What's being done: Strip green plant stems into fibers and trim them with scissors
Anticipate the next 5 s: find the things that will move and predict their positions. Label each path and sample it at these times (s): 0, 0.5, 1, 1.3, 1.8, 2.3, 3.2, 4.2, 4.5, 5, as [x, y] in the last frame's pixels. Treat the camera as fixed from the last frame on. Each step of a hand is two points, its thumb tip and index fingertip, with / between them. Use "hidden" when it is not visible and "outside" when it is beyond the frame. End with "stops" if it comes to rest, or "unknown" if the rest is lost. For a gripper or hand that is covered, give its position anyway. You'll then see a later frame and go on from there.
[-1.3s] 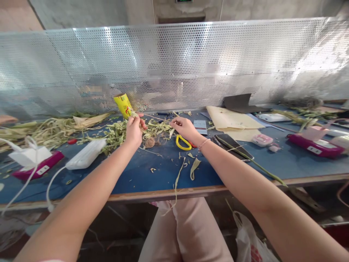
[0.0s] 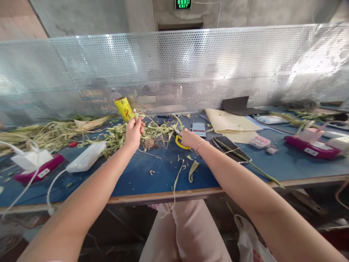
scissors with yellow and red handles: [179, 140] [173, 123] [165, 132] [164, 132] [164, 132] [164, 131] [175, 144] stops
small folded green plant stem piece: [136, 115] [136, 117] [139, 122] [138, 122] [140, 123] [140, 124] [159, 128] [158, 130] [158, 131] [157, 133]
left hand: [141, 117]/[142, 119] [136, 117]/[139, 123] [139, 124]/[140, 121] [137, 125]/[139, 121] [140, 126]/[142, 122] [141, 126]/[142, 122] [158, 129]/[158, 131] [156, 128]/[156, 130] [156, 127]/[156, 130] [152, 122]/[153, 128]
right hand: [183, 141]/[184, 134] [173, 130]/[175, 120] [166, 138]/[166, 128] [166, 138]/[166, 128] [166, 139]/[165, 128] [167, 138]/[165, 128] [164, 131]/[162, 130] [163, 132]/[161, 136] [163, 131]/[158, 134] [165, 130]/[160, 131]

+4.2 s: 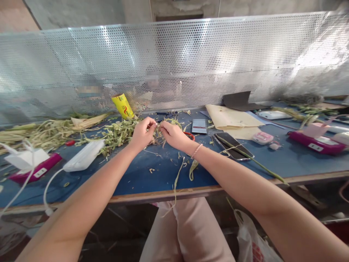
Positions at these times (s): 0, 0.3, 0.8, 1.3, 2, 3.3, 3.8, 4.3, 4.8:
small folded green plant stem piece: [157, 127] [157, 128] [156, 131] [161, 126] [160, 128] [164, 133] stops
left hand: [155, 125]/[155, 126] [155, 124]/[155, 127] [150, 118]/[152, 125] [160, 124]/[159, 125] [158, 125]/[156, 124] [164, 129]/[161, 128] [164, 127]/[161, 127] stops
right hand: [162, 129]/[160, 133] [162, 128]/[158, 131] [164, 127]/[159, 128] [167, 123]/[165, 127] [164, 124]/[165, 128] [165, 123]/[170, 130] stops

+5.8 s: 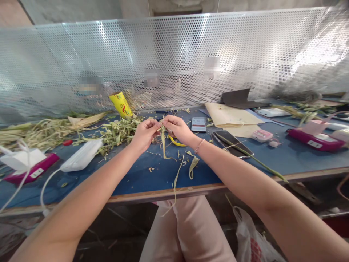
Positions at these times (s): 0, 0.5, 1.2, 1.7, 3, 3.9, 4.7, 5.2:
scissors with yellow and red handles: [174, 139] [174, 139] [174, 139] [174, 139] [174, 139] [174, 139] [172, 132] [166, 124]
small folded green plant stem piece: [163, 132] [162, 130] [162, 125] [163, 125] [162, 126] [146, 122] [136, 119] [137, 122]
left hand: [163, 124]/[158, 126] [158, 118]/[159, 124] [163, 124]/[159, 123] [165, 127]/[160, 125] [166, 126]/[162, 127] [151, 119]/[145, 115] [140, 121]/[138, 118] [138, 123]/[139, 120]
right hand: [161, 121]/[165, 127] [163, 119]/[166, 125] [167, 119]/[164, 121] [165, 121]/[163, 123] [170, 125]/[170, 127] [173, 125]/[171, 131] [175, 136]/[177, 136] [167, 131]/[172, 124]

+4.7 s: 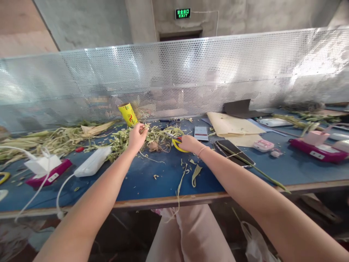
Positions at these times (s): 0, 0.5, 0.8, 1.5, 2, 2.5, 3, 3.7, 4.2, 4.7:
scissors with yellow and red handles: [177, 141] [172, 134] [169, 137] [168, 137] [168, 137] [168, 137] [177, 129] [173, 131] stops
left hand: [147, 130]/[145, 127] [145, 132]/[146, 130] [146, 132]/[147, 130] [150, 134]/[148, 129] [150, 134]/[148, 130] [150, 134]/[148, 130] [149, 131]/[147, 126] [151, 126]/[149, 127] [153, 129]/[151, 127] [153, 130]/[153, 127]
right hand: [179, 144]/[181, 144] [172, 139]/[177, 133] [169, 143]/[175, 135] [169, 143]/[173, 136] [170, 142]/[172, 137] [171, 142]/[172, 137] [176, 133]/[181, 128] [172, 136]/[176, 132] stops

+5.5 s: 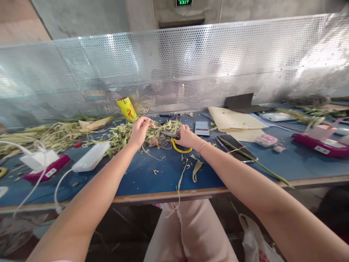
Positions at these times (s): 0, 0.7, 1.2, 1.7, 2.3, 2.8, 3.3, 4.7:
scissors with yellow and red handles: [176, 140] [177, 130] [179, 121] [177, 121] [172, 127] [171, 128] [171, 129] [172, 131]
small folded green plant stem piece: [151, 124] [146, 120] [145, 118] [144, 120] [143, 121] stops
left hand: [150, 119]/[151, 123] [149, 123]/[149, 114] [148, 121]/[146, 113] [143, 118]/[146, 118] [143, 120]/[143, 120] stops
right hand: [176, 142]/[179, 132] [176, 134]/[178, 123] [181, 127]/[181, 114] [179, 129]/[178, 114] [175, 134]/[173, 120] [175, 135]/[172, 122] [175, 135]/[172, 123] [177, 134]/[175, 128]

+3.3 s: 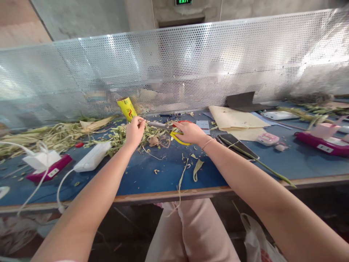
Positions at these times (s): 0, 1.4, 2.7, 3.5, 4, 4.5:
scissors with yellow and red handles: [171, 128] [173, 131] [181, 140] stops
small folded green plant stem piece: [144, 122] [144, 123] [165, 127] stops
left hand: [145, 121]/[144, 121] [144, 122]/[145, 122] [165, 131]/[164, 126] [165, 131]/[164, 126] [166, 133]/[166, 128] [166, 131]/[166, 129]
right hand: [176, 134]/[172, 122] [177, 134]/[176, 127] [168, 129]/[166, 130] stops

